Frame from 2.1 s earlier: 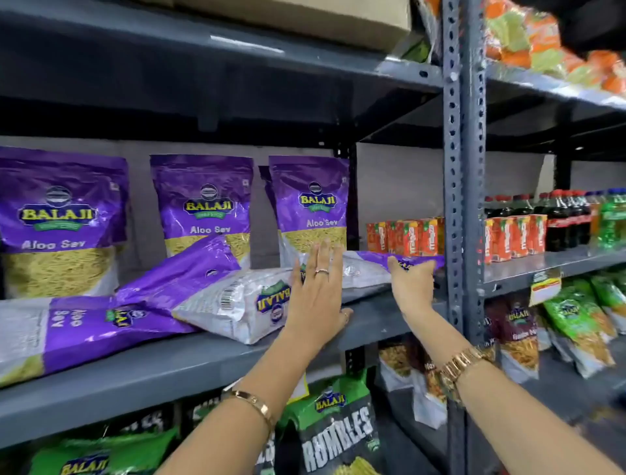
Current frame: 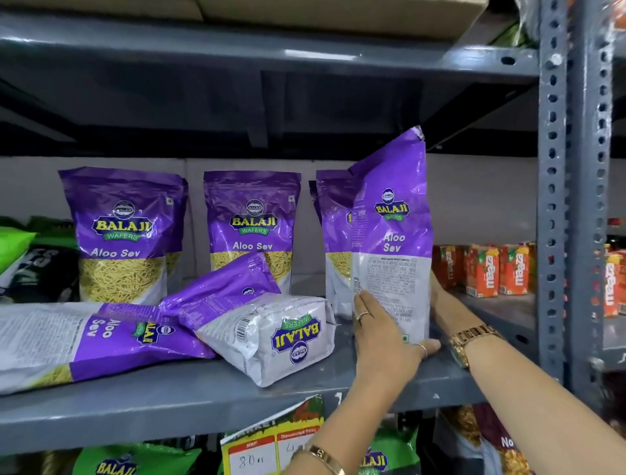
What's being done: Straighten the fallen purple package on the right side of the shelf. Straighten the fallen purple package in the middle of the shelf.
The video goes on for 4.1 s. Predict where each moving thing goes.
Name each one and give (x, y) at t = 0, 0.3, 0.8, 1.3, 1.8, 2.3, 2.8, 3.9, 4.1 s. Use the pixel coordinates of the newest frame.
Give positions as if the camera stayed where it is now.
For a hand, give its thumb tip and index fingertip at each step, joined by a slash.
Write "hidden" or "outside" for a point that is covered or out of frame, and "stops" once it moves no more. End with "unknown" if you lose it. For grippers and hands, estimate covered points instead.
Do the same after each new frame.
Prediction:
purple Balaji Aloo Sev pouch: (393, 240) (398, 249) (386, 248) (390, 246) (412, 247) stops
purple Balaji Aloo Sev pouch: (249, 318) (249, 318) (249, 318) (249, 318) (249, 318) (249, 318) (249, 318) (240, 268) (242, 256)
left hand: (441, 341)/(366, 286) (401, 336)/(374, 303) (363, 309)/(350, 305) (388, 304)/(342, 294) (403, 325)/(354, 302) (354, 286)/(314, 236) (271, 311)/(198, 267) (237, 302)/(198, 252) (228, 309)/(200, 246)

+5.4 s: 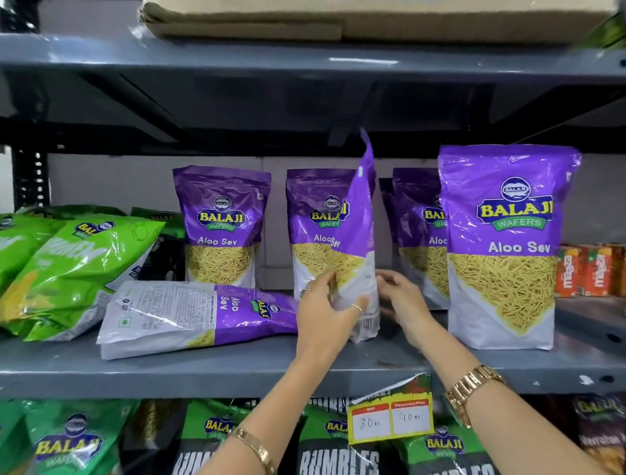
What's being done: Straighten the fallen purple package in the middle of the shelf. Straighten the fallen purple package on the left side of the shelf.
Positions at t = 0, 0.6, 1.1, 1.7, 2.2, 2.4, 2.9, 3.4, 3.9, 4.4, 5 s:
purple Balaji Aloo Sev pouch: (356, 250) (358, 246) (360, 245) (342, 244) (343, 245) stops
purple Balaji Aloo Sev pouch: (201, 317) (201, 317) (201, 317) (201, 317) (201, 317) (201, 317) (201, 317) (201, 317) (201, 317) (174, 318) (156, 292)
left hand: (364, 295)/(338, 266) (313, 256)/(313, 261) (327, 268)/(330, 278) (322, 303)/(308, 288) (322, 303)/(300, 287) (318, 304)/(298, 287) (317, 313)/(295, 293) (308, 306)/(279, 281) (201, 317)/(175, 281) (140, 349)/(130, 281) (139, 331)/(113, 283)
right hand: (376, 279)/(368, 276) (392, 264)/(392, 254) (359, 287)/(387, 273) (370, 283)/(371, 272) (366, 286)/(376, 282) (367, 289)/(376, 283) (375, 295)/(379, 289) (379, 296)/(399, 275) (270, 329)/(272, 292) (245, 342)/(255, 335) (232, 252)/(225, 244)

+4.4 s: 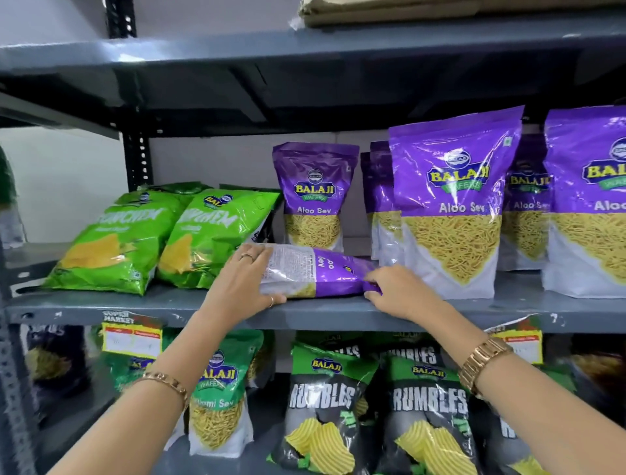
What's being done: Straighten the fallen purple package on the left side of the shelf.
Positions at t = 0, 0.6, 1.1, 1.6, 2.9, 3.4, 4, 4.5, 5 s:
purple Balaji Aloo Sev pouch: (305, 271) (289, 249) (305, 208) (312, 216) (311, 215) (307, 210) stops
left hand: (287, 295)/(269, 241) (285, 281)/(256, 243) (321, 286)/(290, 265) (340, 280)/(292, 255) (304, 277)/(295, 255) (275, 269)/(283, 272) (285, 251)/(277, 260) (274, 258)/(271, 265) (303, 268)/(281, 251)
right hand: (365, 291)/(369, 287) (357, 215)/(345, 209) (334, 154)/(323, 163) (345, 191)/(362, 153) (334, 218)/(315, 241) (347, 227)/(338, 254) (337, 245)/(328, 255) (343, 255)/(333, 270) (339, 129)/(344, 123)

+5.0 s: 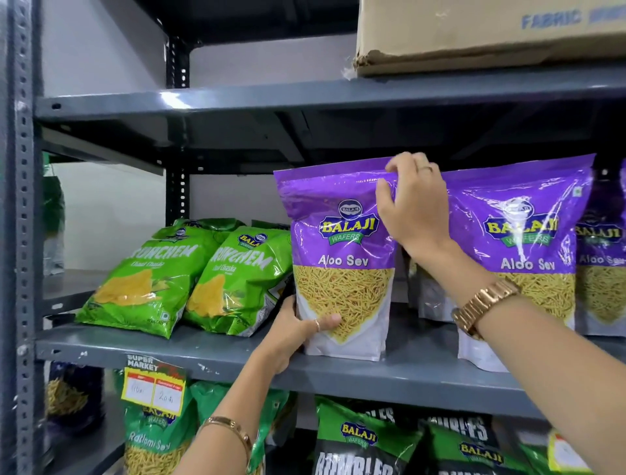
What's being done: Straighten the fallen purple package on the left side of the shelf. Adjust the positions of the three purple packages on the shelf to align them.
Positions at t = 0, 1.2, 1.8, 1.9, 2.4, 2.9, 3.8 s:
purple Balaji Aloo Sev pouch: (518, 262) (518, 262) (518, 262) (518, 262) (499, 264) (501, 262) (485, 265)
left hand: (341, 322)/(315, 297) (342, 333)/(317, 293) (421, 334)/(377, 273) (439, 335)/(408, 281) (484, 351)/(454, 338) (491, 352)/(457, 335) outside/(622, 294)
right hand: (389, 176)/(393, 170) (391, 143)/(388, 146) (511, 239)/(536, 214) (541, 251)/(578, 231) (544, 294)/(529, 296) (564, 298)/(563, 286) outside

